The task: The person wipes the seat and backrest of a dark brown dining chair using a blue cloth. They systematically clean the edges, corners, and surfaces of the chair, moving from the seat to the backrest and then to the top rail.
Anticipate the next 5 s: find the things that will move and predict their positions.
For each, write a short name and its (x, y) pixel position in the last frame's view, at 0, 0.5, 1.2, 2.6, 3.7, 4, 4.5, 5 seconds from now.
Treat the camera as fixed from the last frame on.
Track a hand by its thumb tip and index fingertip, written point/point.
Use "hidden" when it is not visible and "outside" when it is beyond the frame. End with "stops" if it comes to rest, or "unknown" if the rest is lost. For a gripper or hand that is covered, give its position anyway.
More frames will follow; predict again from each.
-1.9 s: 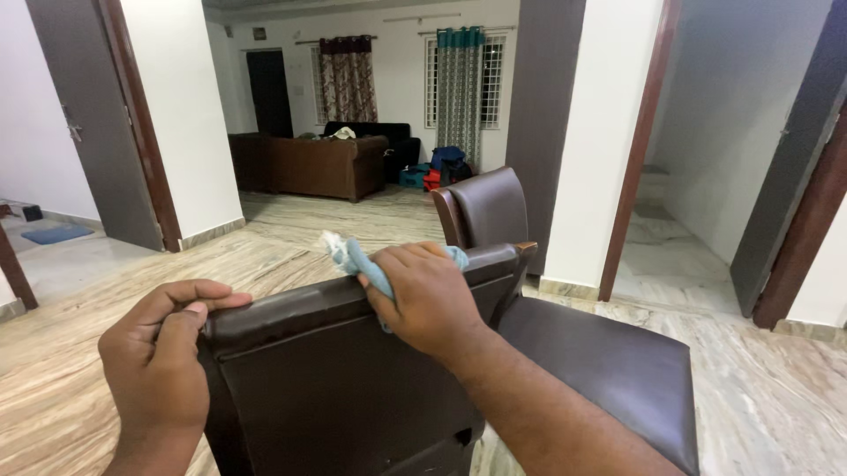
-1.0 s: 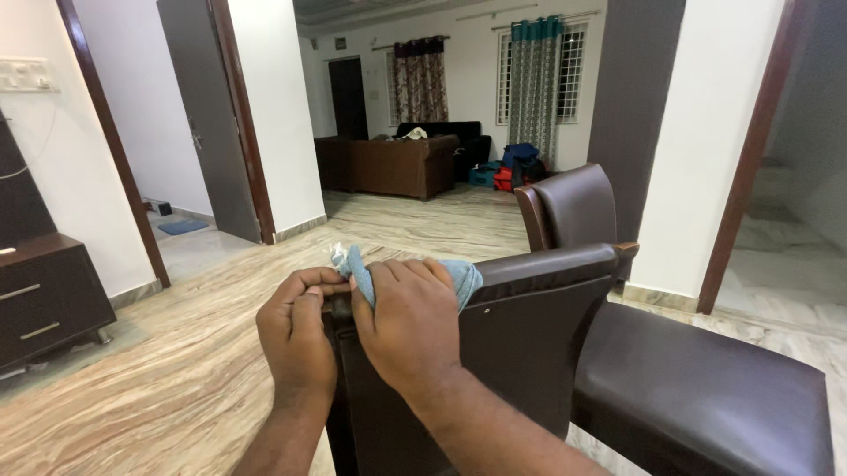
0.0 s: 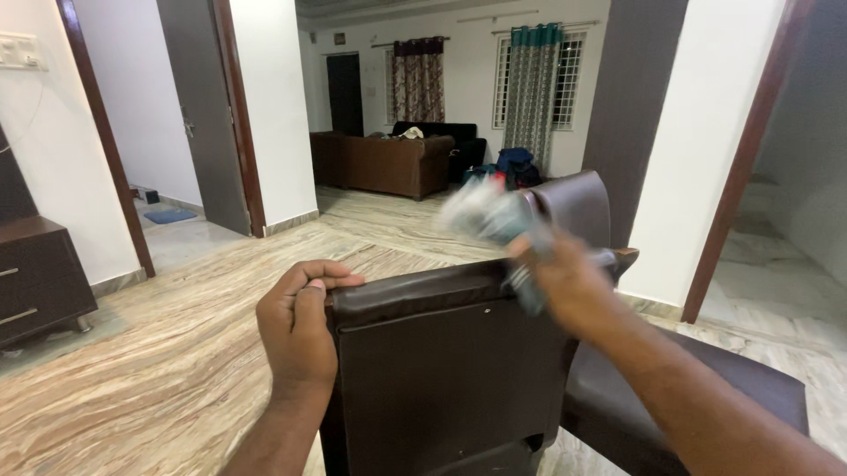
blue fringed cloth: (510, 231) (485, 275) (476, 287) (414, 276) stops
left hand: (316, 284)/(348, 276) (311, 285)/(345, 276) (316, 282)/(346, 275) (318, 266)/(350, 273) (329, 277)/(358, 269) (325, 276)/(357, 269) stops
right hand: (528, 232)/(516, 231) (415, 289)/(447, 265) (456, 272)/(465, 261) (336, 280)/(359, 259) (376, 324)/(380, 265) (382, 320)/(380, 265) (393, 317)/(378, 265) (385, 321)/(381, 263)

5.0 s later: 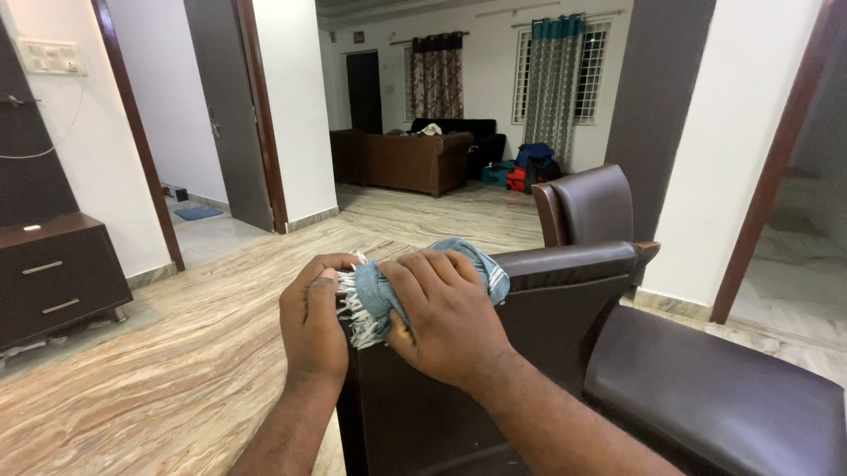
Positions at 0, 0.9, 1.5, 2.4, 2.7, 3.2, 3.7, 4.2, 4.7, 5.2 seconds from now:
right hand: (391, 320)/(387, 263) (371, 315)/(397, 266) (374, 316)/(398, 268) (372, 318)/(399, 267) (373, 317)/(399, 268) (372, 318)/(399, 269) (373, 318)/(400, 270) (373, 318)/(400, 271) (373, 319)/(398, 268) (370, 283)/(391, 262)

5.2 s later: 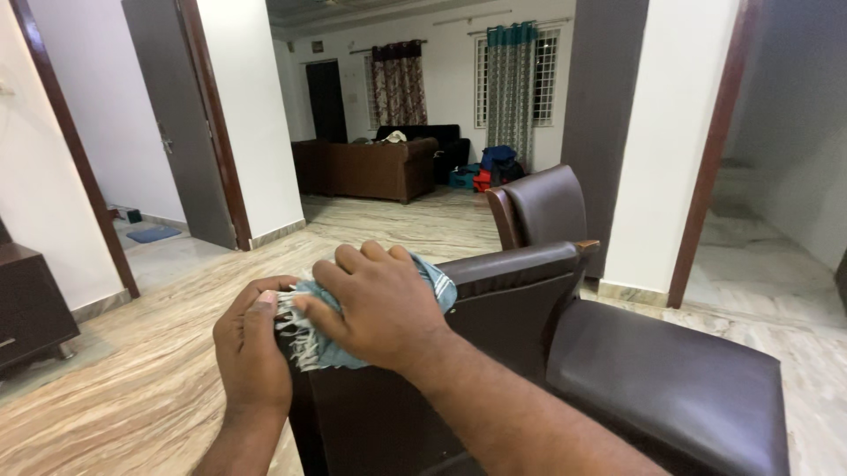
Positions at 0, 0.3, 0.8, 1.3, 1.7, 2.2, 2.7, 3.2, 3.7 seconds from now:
blue fringed cloth: (357, 309) (438, 297) (491, 273) (381, 313) (468, 296) (530, 271) (381, 292) (344, 317) (358, 318)
left hand: (266, 298)/(301, 293) (258, 304)/(295, 295) (252, 296)/(296, 296) (262, 300)/(298, 297) (265, 307)/(298, 299) (259, 307)/(294, 299) (253, 288)/(295, 271) (271, 297)/(303, 289) (275, 302)/(277, 254)
right hand: (298, 306)/(325, 281) (408, 279)/(422, 272) (492, 230)/(499, 253) (349, 289)/(372, 285) (456, 272)/(469, 265) (513, 226)/(535, 251) (329, 257)/(355, 273) (322, 291)/(345, 285) (431, 264)/(448, 277)

